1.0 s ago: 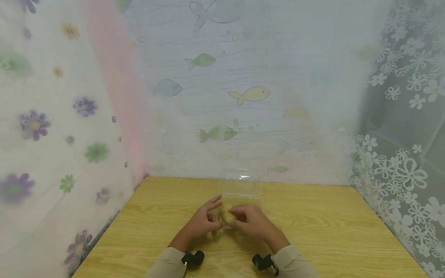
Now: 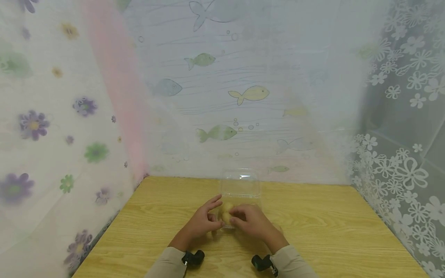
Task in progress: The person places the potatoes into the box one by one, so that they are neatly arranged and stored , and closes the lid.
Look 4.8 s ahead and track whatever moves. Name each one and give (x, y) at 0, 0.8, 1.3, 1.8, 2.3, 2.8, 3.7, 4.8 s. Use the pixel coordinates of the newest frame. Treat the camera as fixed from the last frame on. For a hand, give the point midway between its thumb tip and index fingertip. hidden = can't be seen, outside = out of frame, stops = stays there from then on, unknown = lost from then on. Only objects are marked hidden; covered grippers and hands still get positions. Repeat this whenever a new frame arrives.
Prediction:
right hand: (227, 216) (227, 217) (228, 216) (227, 216) (232, 210) (245, 207) (267, 214) (270, 228)

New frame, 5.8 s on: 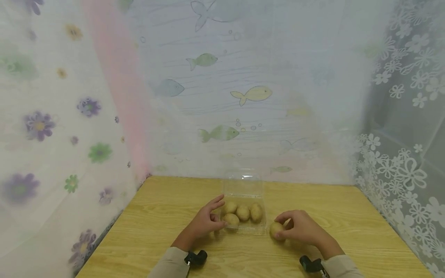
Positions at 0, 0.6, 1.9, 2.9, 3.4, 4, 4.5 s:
small yellow potato: (277, 230) (282, 226) (269, 212) (255, 219) (252, 221) (247, 222) (247, 223)
right hand: (272, 228) (277, 223) (265, 211) (251, 219) (248, 222) (244, 221) (244, 221)

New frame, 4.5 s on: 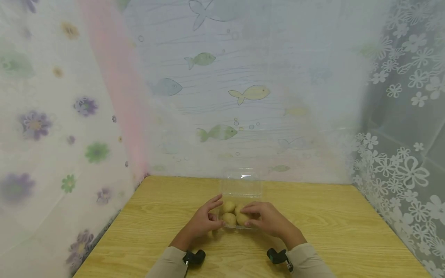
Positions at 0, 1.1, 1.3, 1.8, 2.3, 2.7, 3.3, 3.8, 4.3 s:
left hand: (223, 209) (223, 209) (224, 210) (224, 210) (225, 213) (226, 212) (224, 208) (219, 191) (216, 179)
right hand: (240, 218) (241, 219) (242, 220) (243, 221) (245, 223) (245, 223) (246, 218) (252, 194) (262, 184)

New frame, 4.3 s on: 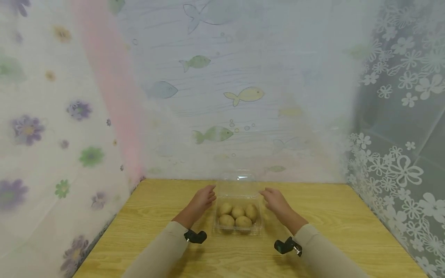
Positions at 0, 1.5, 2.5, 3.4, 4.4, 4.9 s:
clear plastic clamshell box: (238, 204) (239, 205) (239, 210) (240, 214) stops
left hand: (212, 186) (215, 186) (212, 190) (211, 196) (213, 207) (214, 216)
right hand: (260, 189) (260, 188) (262, 191) (264, 196) (263, 211) (264, 216)

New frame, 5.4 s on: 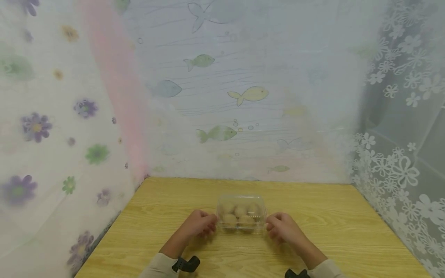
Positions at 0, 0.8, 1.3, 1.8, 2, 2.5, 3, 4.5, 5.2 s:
right hand: (264, 219) (261, 230) stops

